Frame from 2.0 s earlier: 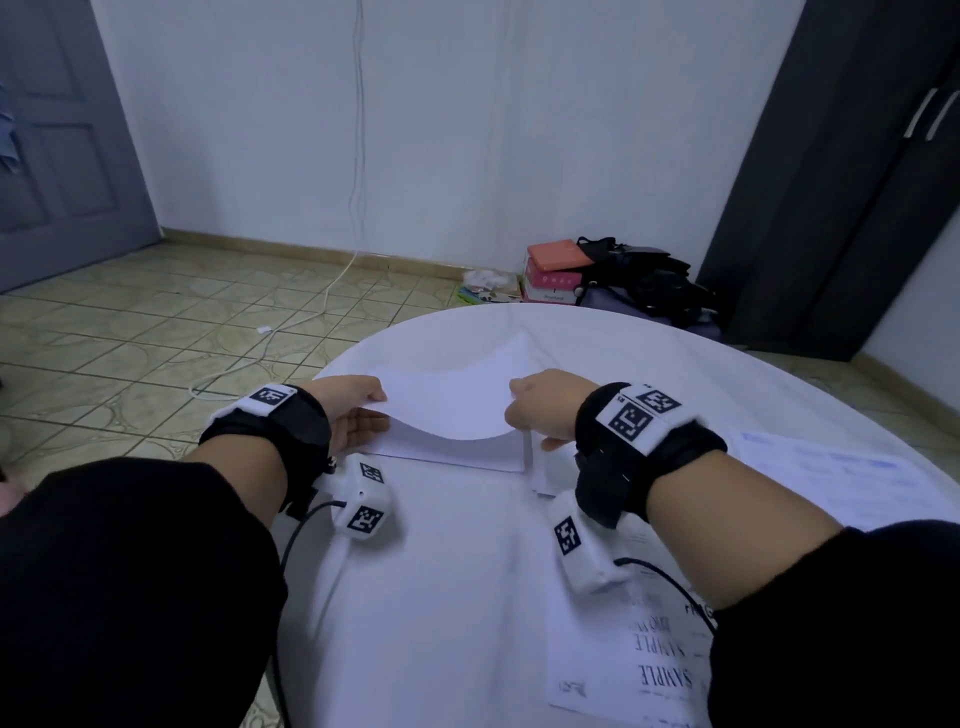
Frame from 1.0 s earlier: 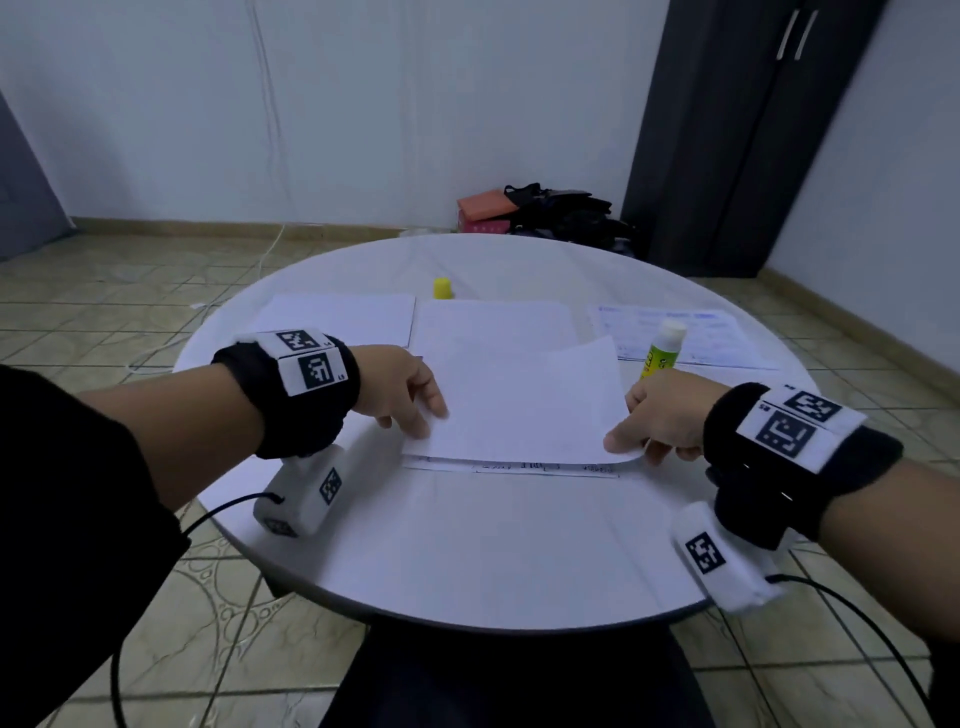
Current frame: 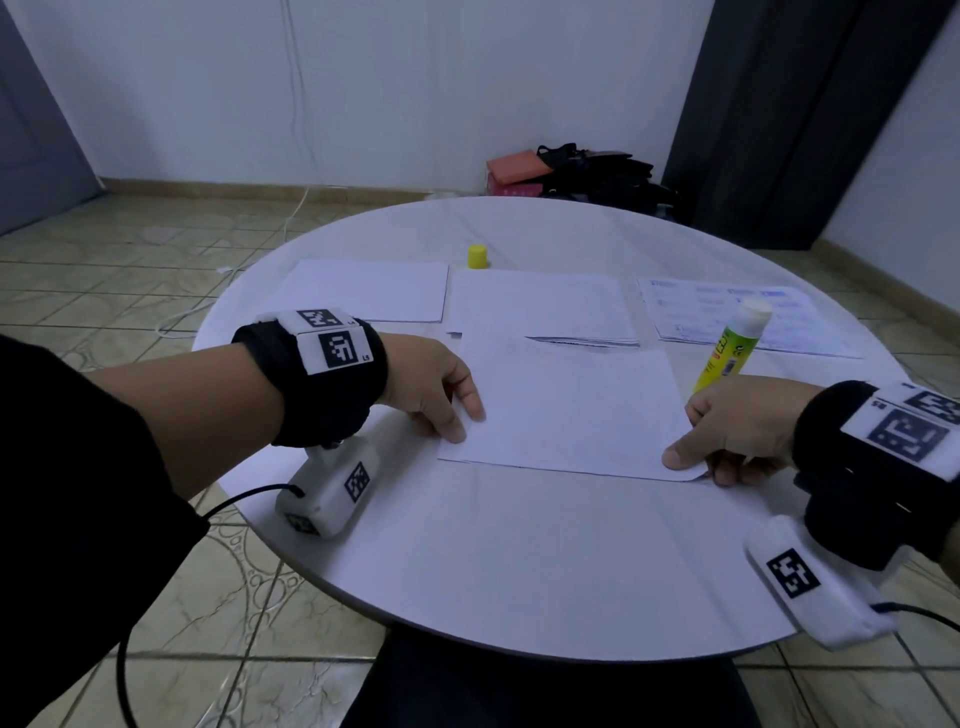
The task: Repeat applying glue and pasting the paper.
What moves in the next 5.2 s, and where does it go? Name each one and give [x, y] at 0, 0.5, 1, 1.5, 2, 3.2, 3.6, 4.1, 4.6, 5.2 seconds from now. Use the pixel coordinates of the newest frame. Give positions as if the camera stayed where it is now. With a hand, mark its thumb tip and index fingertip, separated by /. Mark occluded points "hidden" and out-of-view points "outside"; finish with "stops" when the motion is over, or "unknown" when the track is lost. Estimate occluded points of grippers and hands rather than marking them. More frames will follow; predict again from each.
blank white paper sheet: [564, 408] [564, 408] [563, 409] [572, 406] [571, 405] [570, 412] [612, 455] [569, 413] [570, 414] [468, 425]
left hand: [462, 439]/[479, 418] [463, 440]/[480, 417] [463, 439]/[480, 418] [463, 438]/[481, 420] [461, 439]/[479, 421] [465, 421]/[466, 407] [672, 477]/[650, 420] [485, 447]/[501, 365] [466, 452]/[490, 363] [458, 460]/[472, 371]
right hand: [671, 465]/[709, 443] [668, 469]/[702, 447] [666, 467]/[705, 443] [678, 463]/[710, 435] [676, 463]/[708, 442] [675, 450]/[653, 393] [677, 463]/[657, 414] [671, 454]/[654, 401] [699, 483]/[656, 407] [461, 445]/[444, 396]

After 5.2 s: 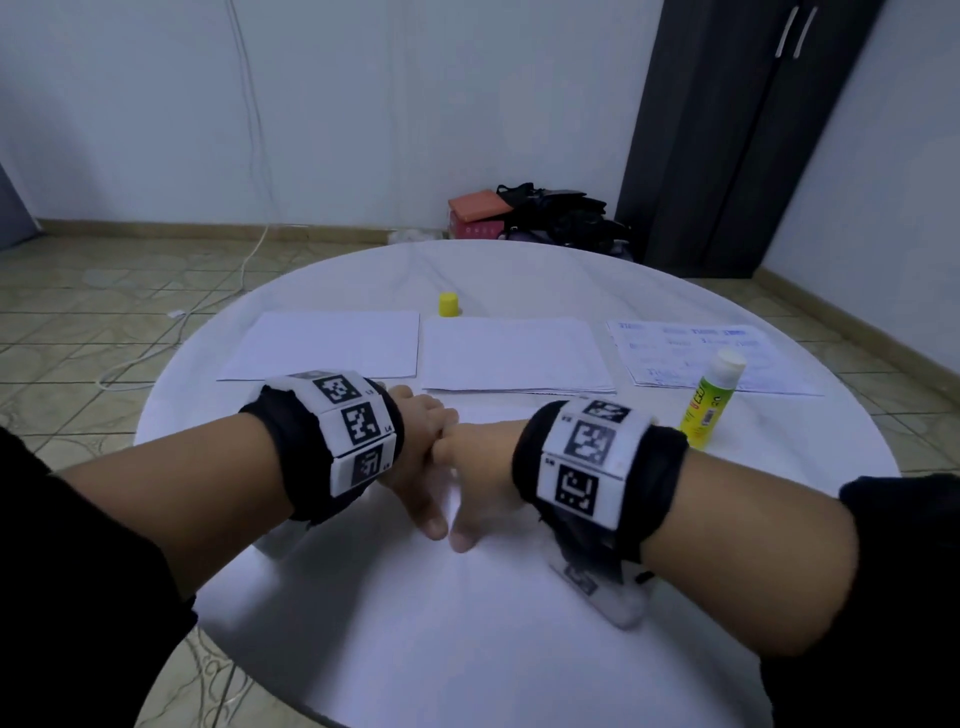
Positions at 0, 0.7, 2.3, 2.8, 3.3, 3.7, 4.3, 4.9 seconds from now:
blank white paper sheet: [450, 492] [555, 483] [561, 481] [576, 496] [567, 431] [527, 350] [523, 337] [528, 340]
left hand: [441, 534]/[450, 429] [426, 537]/[450, 408] [464, 500]/[450, 386] [470, 486]/[454, 367] [439, 449]/[448, 379] [449, 372]/[448, 325] [465, 401]/[442, 333] [454, 395]/[433, 356]
right hand: [445, 518]/[423, 462] [658, 539]/[592, 478] unknown

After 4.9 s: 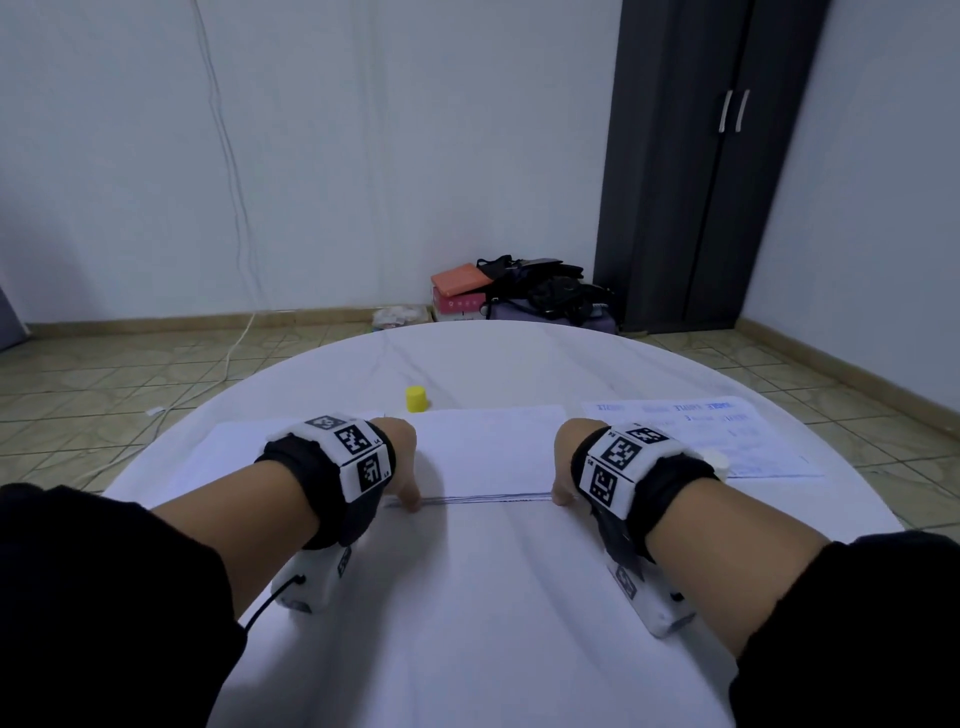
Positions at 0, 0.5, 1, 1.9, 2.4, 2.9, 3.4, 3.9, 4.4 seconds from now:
blank white paper sheet: [486, 453] [472, 417] stops
left hand: [419, 509]/[398, 461] [553, 543]/[524, 476] [629, 462]/[614, 419] [643, 469]/[592, 398] [641, 471]/[631, 367] [617, 413]/[615, 381] [619, 436]/[646, 432] [621, 449]/[637, 438] [636, 441]/[636, 433]
right hand: [555, 494]/[569, 476] [613, 635]/[646, 627] [800, 583]/[798, 580] [737, 497]/[760, 477] [738, 499]/[760, 477] [737, 497]/[755, 468] [734, 496]/[759, 467] [736, 501]/[761, 470] [716, 484]/[728, 468]

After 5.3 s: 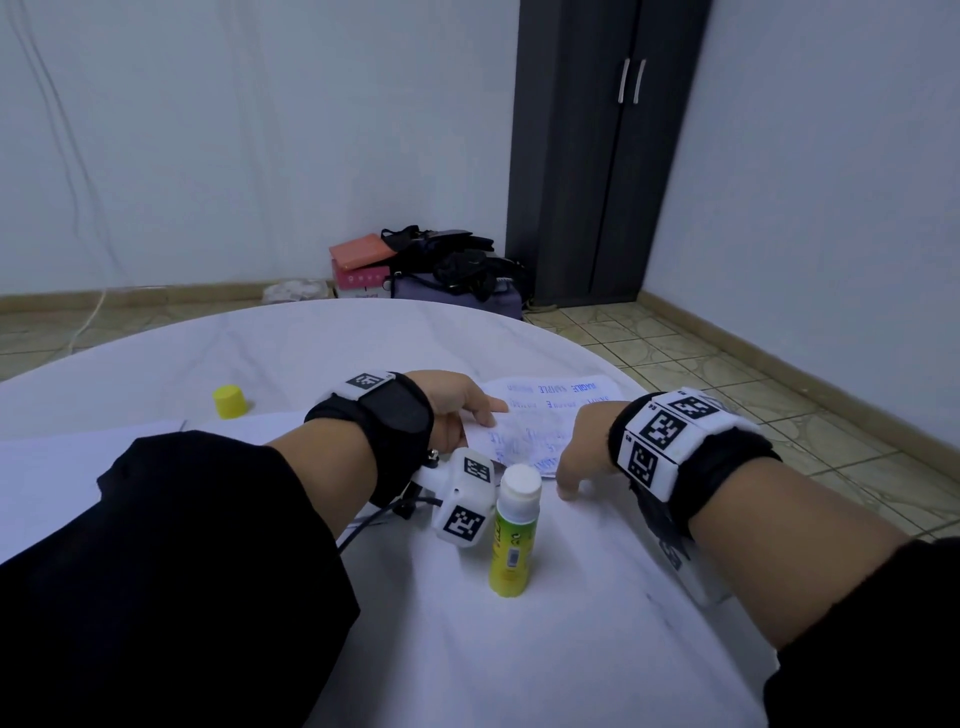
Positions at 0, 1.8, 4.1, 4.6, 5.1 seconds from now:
paper sheet with blue text: [546, 420] [550, 409] [554, 401] [374, 425] [311, 690]
left hand: [475, 422]/[503, 411] [482, 440]/[503, 424] [483, 414]/[492, 403] [300, 443]/[296, 400] outside/[182, 620]
right hand: [566, 488]/[581, 472] [579, 449]/[581, 440] [601, 459]/[594, 441] [599, 517]/[608, 504] [498, 597]/[522, 566]

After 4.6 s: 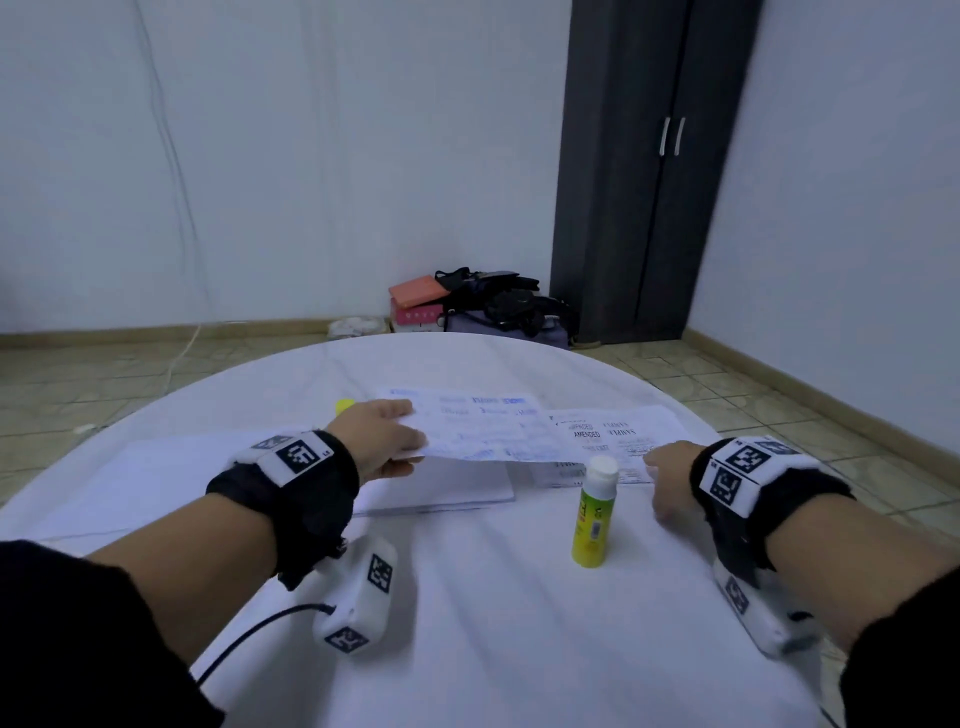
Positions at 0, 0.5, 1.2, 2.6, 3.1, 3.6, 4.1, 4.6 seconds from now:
paper sheet with blue text: [477, 428] [456, 602] [426, 633] stops
yellow glue stick: [595, 512] [594, 510] [384, 488] [307, 591] [351, 664] [545, 633] [530, 486] [570, 589]
left hand: [421, 439]/[411, 409] [352, 640]/[347, 562] [307, 721]/[339, 643] [295, 711]/[337, 550] outside/[325, 566] outside/[326, 560] outside/[356, 554] outside/[356, 557]
right hand: [660, 514]/[667, 505] [582, 562]/[598, 545] [360, 513]/[390, 501] [284, 597]/[332, 585] [334, 670]/[377, 640] [526, 633]/[552, 621] [517, 490]/[538, 489] [556, 583]/[576, 579]

